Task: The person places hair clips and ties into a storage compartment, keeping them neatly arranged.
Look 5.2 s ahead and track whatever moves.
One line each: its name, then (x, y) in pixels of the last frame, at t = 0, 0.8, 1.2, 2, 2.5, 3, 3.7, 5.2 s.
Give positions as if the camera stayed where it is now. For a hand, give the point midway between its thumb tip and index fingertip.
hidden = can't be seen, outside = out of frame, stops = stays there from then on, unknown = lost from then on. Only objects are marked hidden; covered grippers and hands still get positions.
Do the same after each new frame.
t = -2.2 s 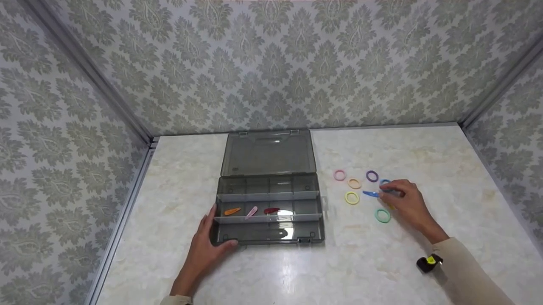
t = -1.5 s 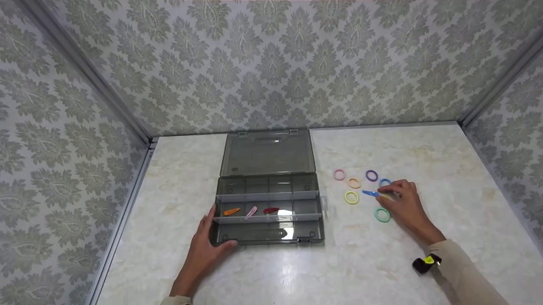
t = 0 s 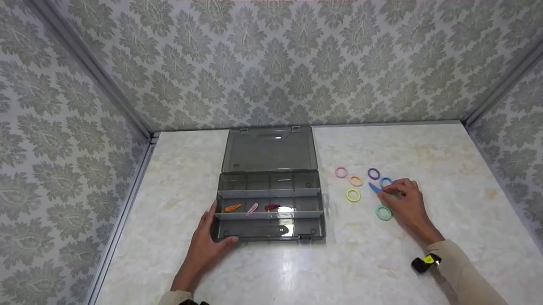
blue hair clip: (375, 188) (363, 185) (344, 186) (313, 192) (301, 196) (295, 200) (298, 206) (298, 206)
right hand: (374, 189) (362, 187) (345, 188) (313, 194) (302, 197) (295, 198) (295, 200) (364, 190)

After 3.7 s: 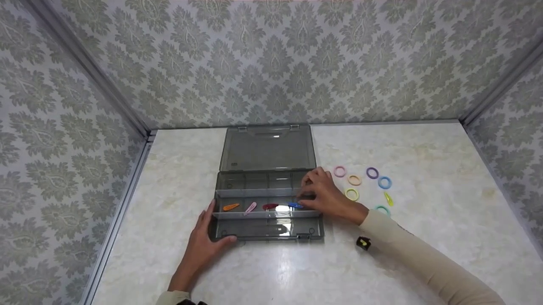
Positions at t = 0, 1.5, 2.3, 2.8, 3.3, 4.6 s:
yellow hair clip: (389, 199) (389, 199) (389, 199) (388, 198) (388, 198) (346, 192)
right hand: (293, 199) (362, 189) (386, 194) (382, 197) (382, 198) (340, 190)

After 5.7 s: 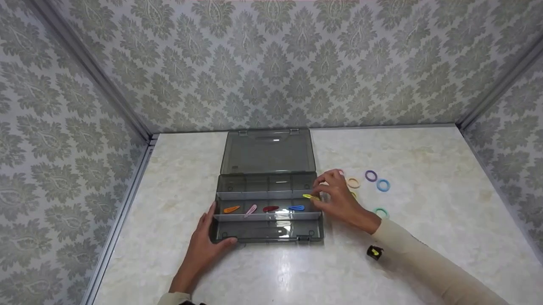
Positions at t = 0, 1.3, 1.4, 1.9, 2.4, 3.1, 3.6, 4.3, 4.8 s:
yellow hair clip: (310, 197) (282, 208) stops
right hand: (305, 196) (279, 203) (279, 202) (295, 195) (317, 190) (342, 198) (348, 198) (347, 198) (347, 190)

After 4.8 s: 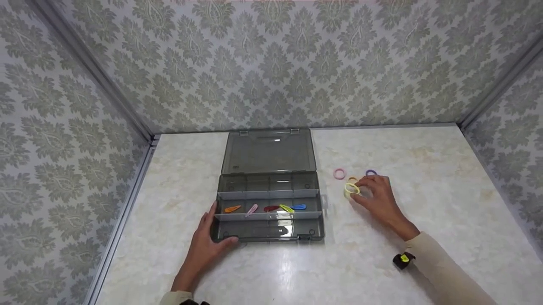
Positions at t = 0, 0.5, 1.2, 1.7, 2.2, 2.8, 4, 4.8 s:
yellow hair tie: (351, 188) (340, 181) (317, 171) (301, 171) (287, 171) (271, 177) (242, 186) (236, 190)
right hand: (348, 190) (336, 183) (313, 173) (298, 171) (284, 172) (268, 176) (239, 185) (244, 181)

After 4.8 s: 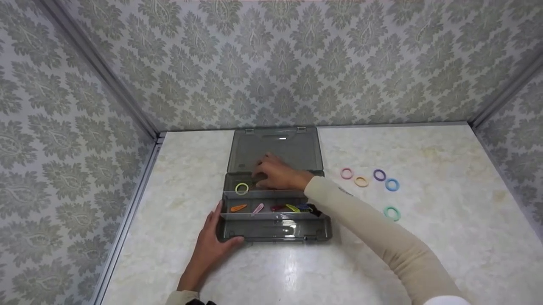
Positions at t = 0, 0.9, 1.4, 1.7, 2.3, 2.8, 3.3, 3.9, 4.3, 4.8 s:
pink hair tie: (346, 174) (346, 174) (346, 174) (346, 174) (347, 173) (346, 173) (345, 170) (334, 165) (316, 168) (295, 173)
right hand: (250, 180) (310, 158) (340, 159) (346, 167) (344, 172) (343, 172) (341, 170) (330, 166) (313, 170) (291, 174)

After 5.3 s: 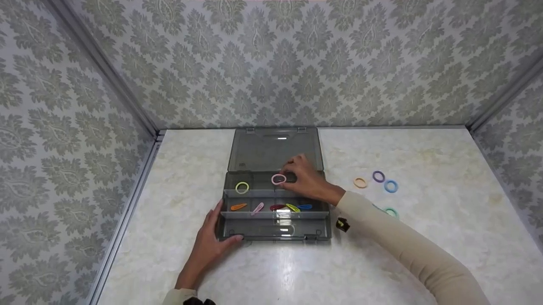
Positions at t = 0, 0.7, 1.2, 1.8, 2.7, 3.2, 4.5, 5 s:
pink hair tie: (278, 179) (267, 184) (263, 185) (258, 186) stops
right hand: (275, 179) (264, 184) (260, 186) (254, 186) (290, 177) (316, 171) (359, 182) (356, 183)

